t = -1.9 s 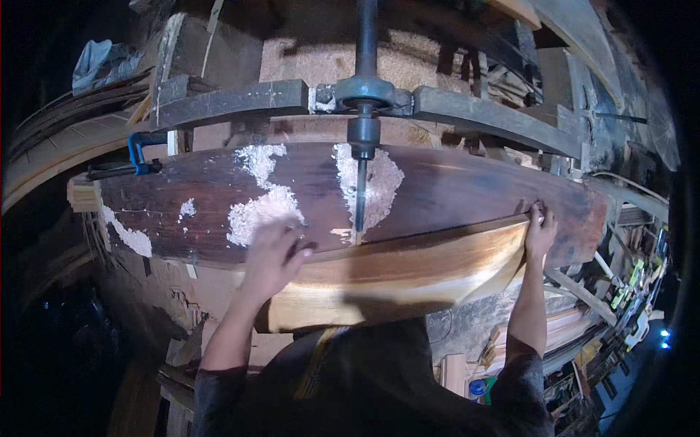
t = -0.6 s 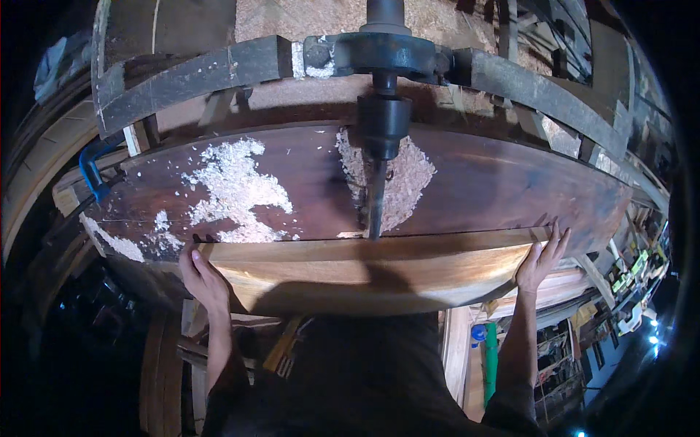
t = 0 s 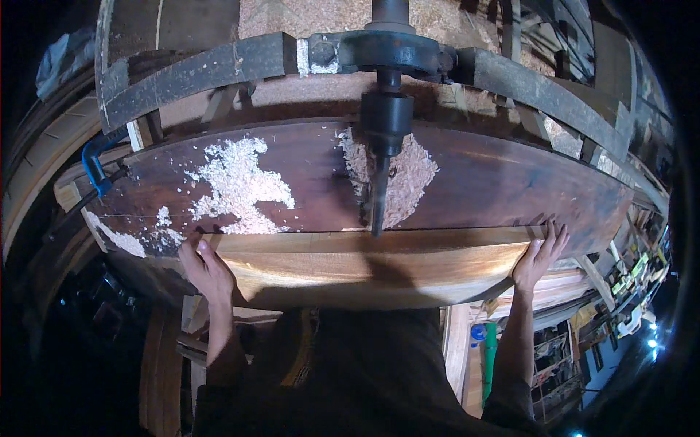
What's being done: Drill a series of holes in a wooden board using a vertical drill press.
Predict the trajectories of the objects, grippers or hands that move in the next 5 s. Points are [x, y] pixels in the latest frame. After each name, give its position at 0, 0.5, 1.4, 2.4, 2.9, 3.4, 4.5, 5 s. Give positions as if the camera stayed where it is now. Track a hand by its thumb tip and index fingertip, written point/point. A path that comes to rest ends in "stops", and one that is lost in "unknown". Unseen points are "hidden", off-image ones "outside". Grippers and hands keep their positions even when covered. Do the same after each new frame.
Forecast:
light wooden board: [374, 270] [373, 268] [383, 274] outside outside [378, 286] [356, 278] [355, 272]
left hand: [201, 241]/[198, 235] [200, 236]/[196, 232] [226, 275]/[210, 266] [236, 333]/[252, 307] [199, 322]/[214, 303] [198, 266]/[198, 259] [163, 220]/[156, 218] [162, 223]/[157, 218]
right hand: [538, 238]/[552, 222] [538, 237]/[551, 220] [532, 220]/[550, 206] outside outside [493, 288]/[485, 266] [517, 263]/[530, 252] [521, 258]/[536, 243]

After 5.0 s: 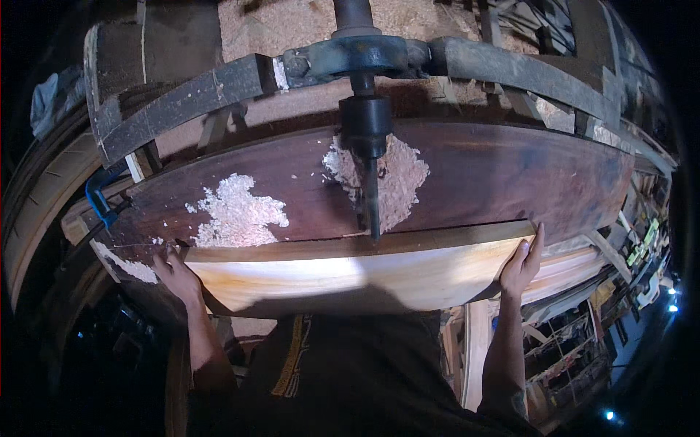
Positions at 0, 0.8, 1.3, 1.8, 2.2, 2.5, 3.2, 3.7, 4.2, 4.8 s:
light wooden board: [361, 277] [360, 273] [359, 269] [365, 259] [363, 252] [355, 250] [355, 250] [349, 260] [346, 251] [351, 292]
left hand: [170, 249]/[164, 246] [167, 249]/[165, 245] [166, 248]/[165, 245] [167, 247]/[165, 243] [164, 241]/[164, 240] [159, 230]/[160, 230] [162, 222]/[155, 226] [164, 224]/[157, 221] [163, 225]/[153, 228] [174, 241]/[162, 237]
right hand: [528, 244]/[541, 226] [529, 241]/[543, 224] [531, 238]/[544, 220] [536, 221]/[550, 202] [538, 210]/[552, 191] [541, 199]/[549, 181] [542, 195]/[545, 176] [530, 215]/[539, 200] [538, 192]/[545, 176] [509, 259]/[522, 244]

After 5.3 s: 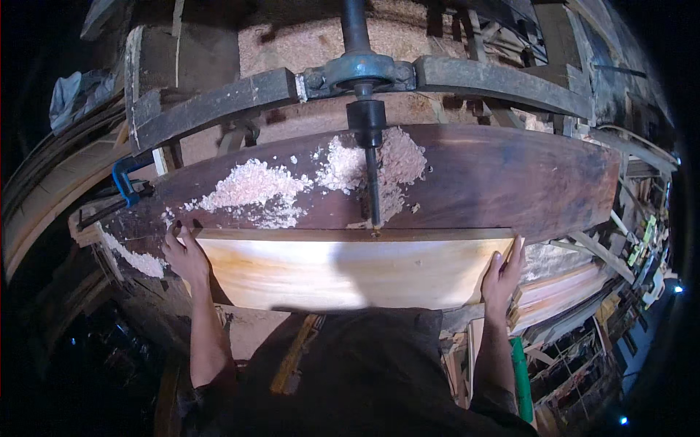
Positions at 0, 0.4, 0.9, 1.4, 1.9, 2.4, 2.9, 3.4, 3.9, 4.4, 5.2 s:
light wooden board: [352, 271] [353, 261] [360, 233] [353, 233] [352, 239] [358, 239] [355, 234] [358, 279] [345, 271] stops
left hand: [183, 228]/[172, 228] [187, 247]/[166, 243] [185, 253]/[175, 257] [183, 244]/[175, 248] [185, 242]/[170, 248] [181, 245]/[169, 250] [183, 245]/[170, 249] [200, 280]/[187, 280] [183, 261]/[171, 261] stops
right hand: [501, 253]/[520, 237] [489, 262]/[516, 246] [498, 235]/[525, 218] [499, 226]/[527, 211] [503, 236]/[527, 226] [507, 239]/[528, 227] [511, 227]/[535, 216] [502, 268]/[523, 256] [487, 277]/[510, 264] [492, 272]/[513, 259] [493, 271]/[513, 259]

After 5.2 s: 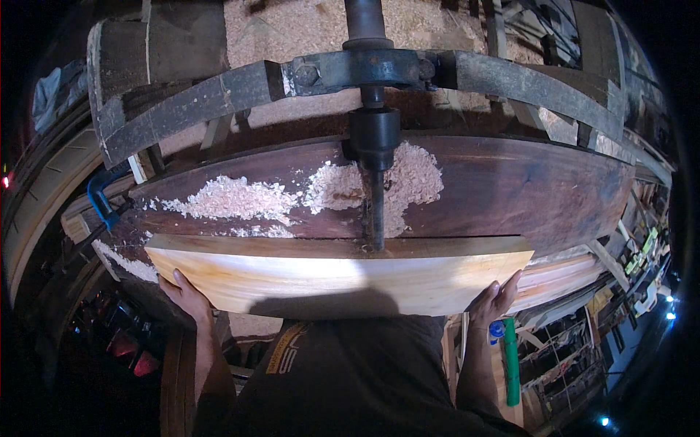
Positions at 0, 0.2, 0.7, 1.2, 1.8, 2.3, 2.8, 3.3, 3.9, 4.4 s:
light wooden board: [345, 281] [343, 280] [347, 278] [351, 273] [352, 268] [351, 264] [352, 258] [352, 253] [350, 261] [342, 283]
left hand: [175, 272]/[163, 270] [175, 272]/[164, 271] [176, 272]/[165, 270] [176, 272]/[165, 270] [181, 270]/[159, 269] [179, 267]/[160, 265] [178, 266]/[160, 265] [177, 264]/[160, 264] [163, 244]/[155, 244] [169, 253]/[156, 250]
right hand: [495, 284]/[517, 272] [496, 283]/[518, 272] [499, 280]/[522, 268] [505, 275]/[525, 260] [511, 270]/[527, 255] [520, 266]/[530, 252] [528, 258]/[537, 243] [529, 247]/[545, 234] [512, 261]/[526, 254] [497, 293]/[511, 283]

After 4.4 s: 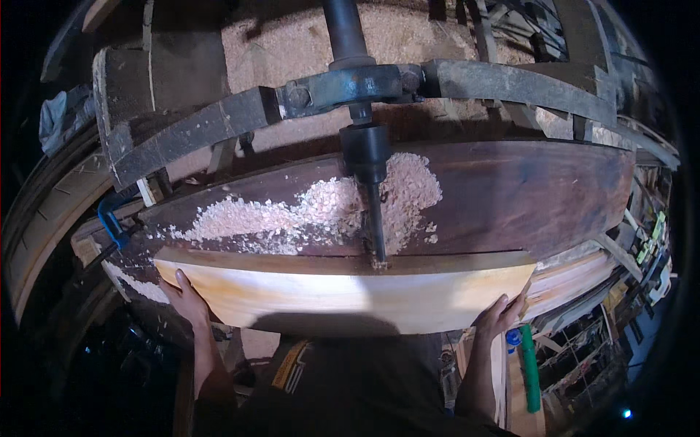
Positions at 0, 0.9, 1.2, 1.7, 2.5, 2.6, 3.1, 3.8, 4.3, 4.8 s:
light wooden board: [348, 297] [357, 267] [353, 298] [358, 297] [363, 286] [363, 286] [371, 269] [357, 287] [353, 286] [346, 299]
left hand: [178, 273]/[166, 270] [171, 268]/[159, 267] [181, 280]/[160, 275] [185, 285]/[171, 283] [188, 288]/[174, 289] [188, 288]/[175, 290] [185, 284]/[175, 285] [178, 277]/[165, 274] [167, 265]/[155, 263] [169, 275]/[162, 269]
right hand: [506, 298]/[520, 287] [531, 242]/[541, 233] [516, 284]/[527, 274] [517, 283]/[529, 274] [531, 262]/[539, 254] [534, 259]/[542, 252] [541, 232]/[550, 224] [525, 268]/[531, 261] [517, 278]/[526, 270] [489, 304]/[512, 293]

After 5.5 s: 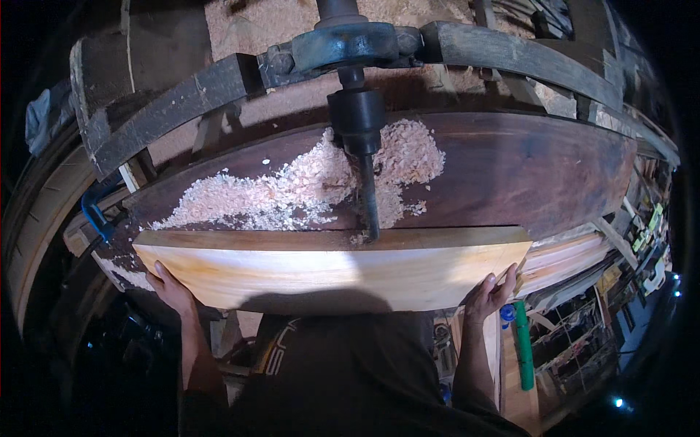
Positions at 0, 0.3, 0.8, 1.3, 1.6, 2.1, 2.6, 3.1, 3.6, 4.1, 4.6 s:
light wooden board: [335, 274] [335, 274] [334, 273] [334, 270] [335, 269] [334, 266] [336, 263] [341, 256] [342, 251] [333, 247] [339, 250]
right hand: [491, 277]/[514, 266] [492, 277]/[515, 267] [495, 276]/[517, 263] [498, 271]/[518, 260] [500, 269]/[521, 257] [502, 263]/[525, 251] [506, 261]/[528, 245] [508, 252]/[532, 232] [512, 244]/[536, 225] [514, 240]/[536, 224] [511, 248]/[531, 237]

